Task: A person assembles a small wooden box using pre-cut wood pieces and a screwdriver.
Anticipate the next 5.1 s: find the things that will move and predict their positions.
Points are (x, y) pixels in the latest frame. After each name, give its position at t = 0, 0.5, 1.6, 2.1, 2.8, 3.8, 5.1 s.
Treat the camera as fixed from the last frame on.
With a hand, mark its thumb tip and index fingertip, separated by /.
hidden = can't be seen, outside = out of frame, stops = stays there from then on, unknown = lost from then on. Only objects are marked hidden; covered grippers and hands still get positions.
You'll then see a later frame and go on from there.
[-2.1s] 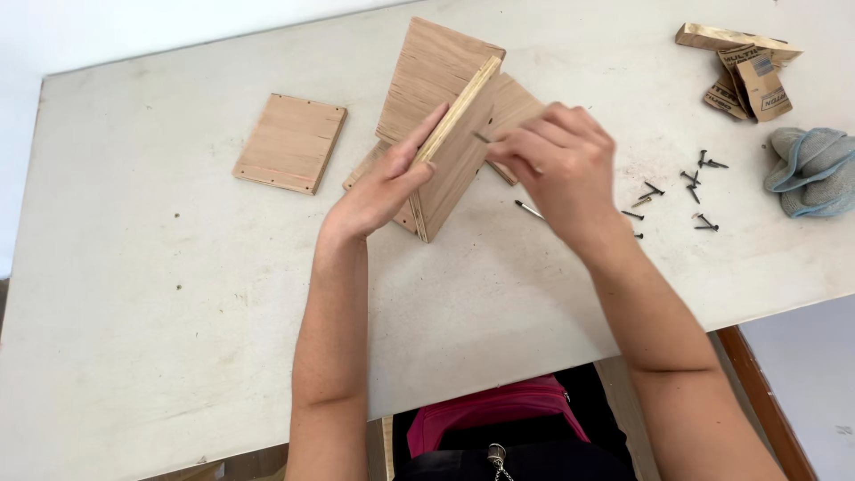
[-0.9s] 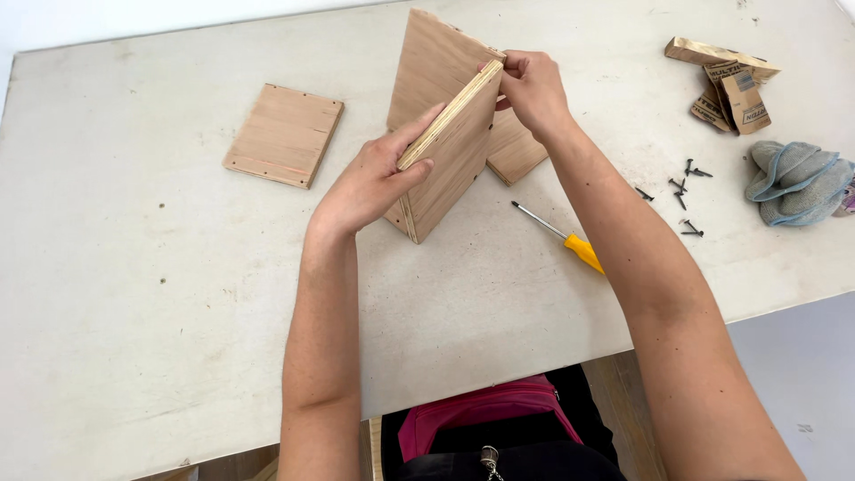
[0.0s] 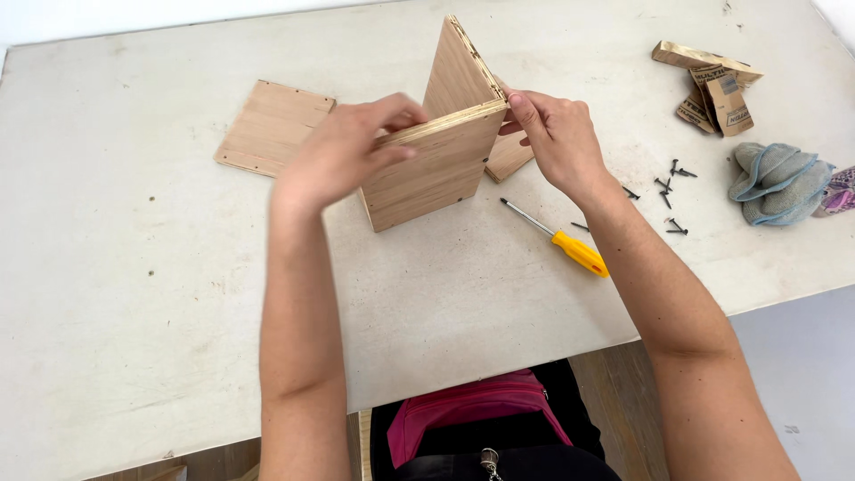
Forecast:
yellow-handled screwdriver: (561, 240) (561, 240) (561, 240) (561, 240) (561, 240) (561, 240) (543, 253)
L-shaped plywood box assembly: (430, 167) (436, 169) (444, 181) (440, 184) (439, 184) (434, 179) (427, 179)
plywood side panel: (460, 69) (461, 53) (490, 75) (486, 77) (477, 84) (475, 81) (472, 78)
black screw: (486, 160) (487, 160) (497, 179) (494, 184) (494, 186) (490, 180) (488, 181)
left hand: (417, 153)/(426, 130) (487, 85)/(498, 77) (515, 152)/(490, 121) (484, 160)/(468, 142) (482, 166)/(502, 112) (486, 152)/(511, 104) (508, 147)/(499, 127)
right hand: (514, 94)/(490, 91) (518, 96)/(492, 91) (521, 115)/(513, 94) (505, 10)/(448, 33) (453, 37)/(464, 56) (458, 36)/(460, 52) (550, 285)/(577, 282)

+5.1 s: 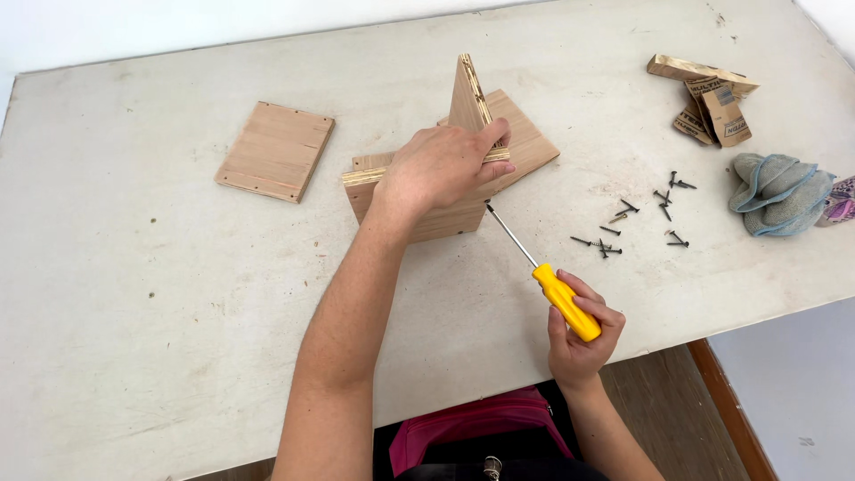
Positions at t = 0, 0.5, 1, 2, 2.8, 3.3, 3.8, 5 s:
yellow-handled screwdriver: (545, 275) (541, 272) (541, 273) (542, 271) (531, 272) (528, 271) (525, 277) (520, 278)
left hand: (507, 168)/(498, 148) (506, 170)/(499, 149) (508, 170)/(498, 150) (507, 167)/(500, 146) (508, 167)/(500, 158) (508, 166)/(501, 160) (504, 167)/(504, 156) (484, 184)/(500, 151)
right hand: (553, 305)/(580, 301) (547, 303)/(574, 301) (552, 307)/(577, 302) (561, 310)/(577, 295) (536, 330)/(543, 291) (531, 313)/(523, 293) (527, 326)/(525, 301) (516, 322)/(502, 324)

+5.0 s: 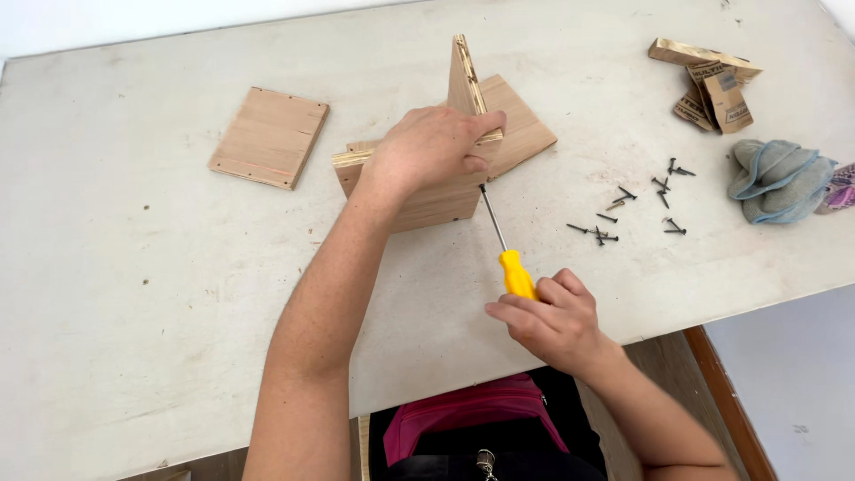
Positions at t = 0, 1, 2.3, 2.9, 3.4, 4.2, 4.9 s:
yellow-handled screwdriver: (510, 261) (509, 261) (510, 258) (528, 248) (507, 260) (522, 249) (514, 254)
left hand: (477, 167)/(495, 134) (457, 172)/(490, 138) (456, 173)/(487, 134) (472, 172)/(491, 132) (480, 168)/(493, 138) stops
right hand: (509, 307)/(494, 309) (490, 339)/(512, 325) (503, 319)/(516, 322) (543, 291)/(566, 281) (520, 325)/(504, 325) (530, 294)/(568, 292) (509, 319)/(509, 309)

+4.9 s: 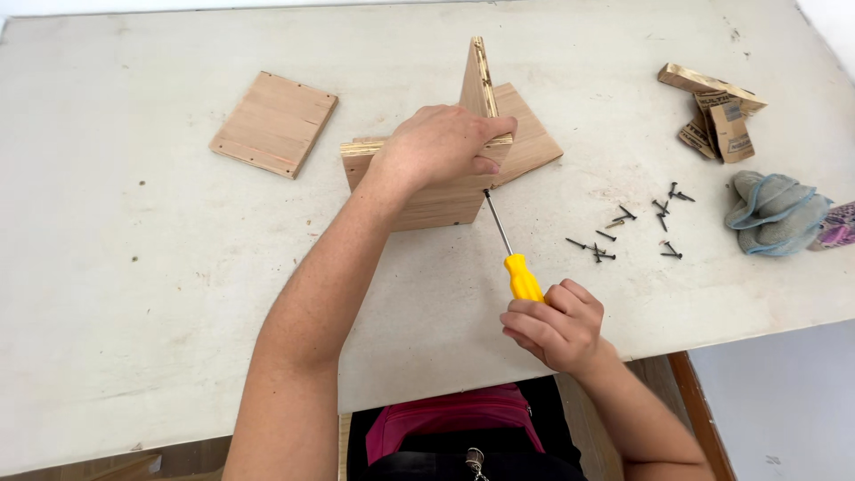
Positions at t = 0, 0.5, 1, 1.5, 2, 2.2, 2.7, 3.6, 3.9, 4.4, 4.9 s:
yellow-handled screwdriver: (516, 265) (515, 260) (503, 275) (534, 258) (524, 286) (510, 282) (497, 280) stops
left hand: (487, 173)/(505, 143) (485, 174)/(502, 145) (491, 173)/(484, 148) (486, 171)/(500, 140) (486, 174)/(500, 143) (486, 175)/(498, 140) (491, 174)/(490, 140) stops
right hand: (505, 329)/(506, 319) (521, 320)/(530, 311) (488, 364)/(508, 347) (539, 300)/(564, 305) (549, 308)/(566, 288) (535, 306)/(547, 285) (498, 203)/(474, 207) (479, 206)/(490, 214) (491, 193)/(478, 197) (490, 194)/(476, 197) (497, 192)/(479, 198)

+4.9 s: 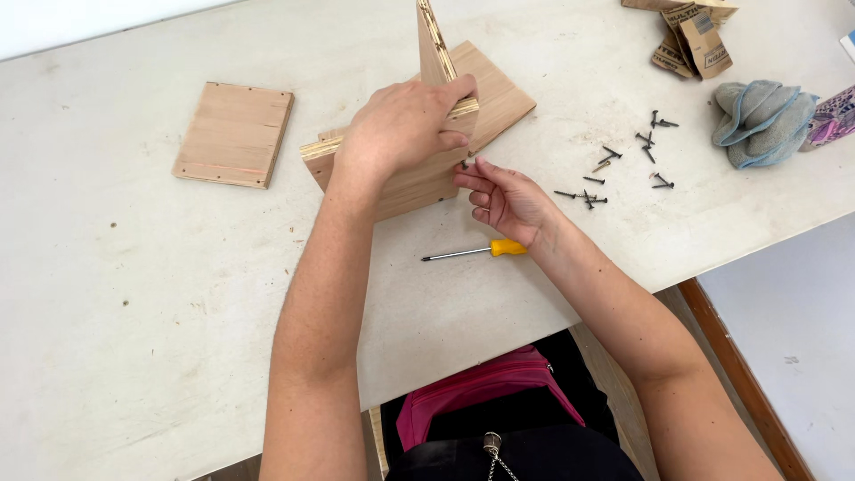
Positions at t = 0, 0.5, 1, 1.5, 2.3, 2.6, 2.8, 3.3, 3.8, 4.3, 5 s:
black screw: (465, 163) (465, 165) (464, 165) (465, 163) (467, 169) (464, 165) (468, 174) (587, 169) hidden hidden hidden
bunch of loose black screws: (620, 164) (620, 164) (620, 164) (620, 164) (620, 164) (620, 164) (620, 164) (620, 164) (628, 162) (637, 154) (624, 149)
right hand: (477, 160)/(461, 170) (470, 165)/(447, 171) (461, 170)/(458, 177) (460, 165)/(457, 181) (465, 182)/(479, 184) (462, 167)/(462, 183) (466, 178)/(486, 192) (586, 174)/(595, 173) (566, 201)/(565, 196) (591, 166)/(586, 159) (605, 127)/(597, 118)

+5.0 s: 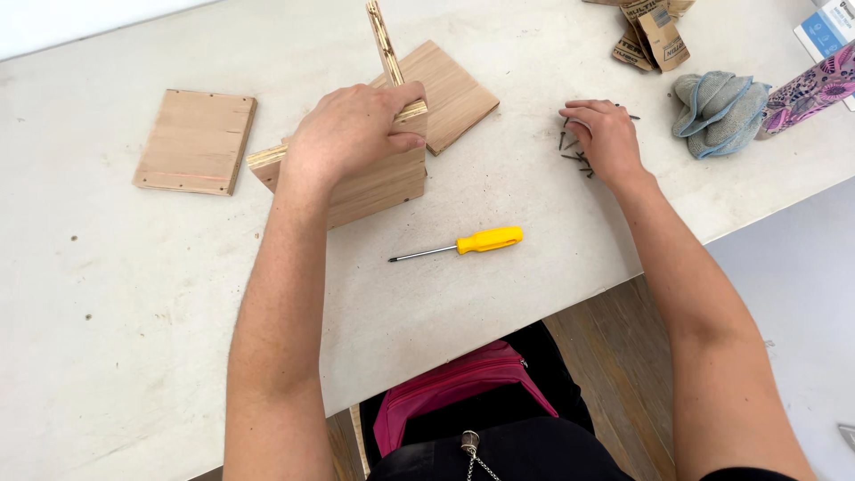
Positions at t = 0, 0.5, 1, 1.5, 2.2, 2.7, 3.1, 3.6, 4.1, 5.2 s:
L-shaped plywood box assembly: (347, 167) (352, 166) (349, 165) (350, 171) (349, 174) (350, 173) (356, 172) (365, 222) (362, 225) (346, 170)
plywood side panel: (385, 47) (385, 46) (381, 47) (413, 29) (513, 23) (525, 36) (522, 50) (509, 56) stops
left hand: (418, 141)/(400, 119) (419, 139)/(401, 118) (409, 141)/(402, 114) (416, 149)/(429, 40) (409, 148)/(410, 110) (411, 147)/(386, 126) (329, 167)/(319, 136) (369, 310)/(362, 305) (370, 317)/(371, 320) (287, 167)/(287, 160)
right hand: (568, 123)/(560, 114) (561, 159)/(559, 144) (435, 7)/(410, 15) outside (536, 33)/(559, 43) (538, 52)/(562, 50) (546, 66)/(561, 77) (503, 257)/(492, 220) (504, 251)/(503, 227) (474, 279)/(478, 272)

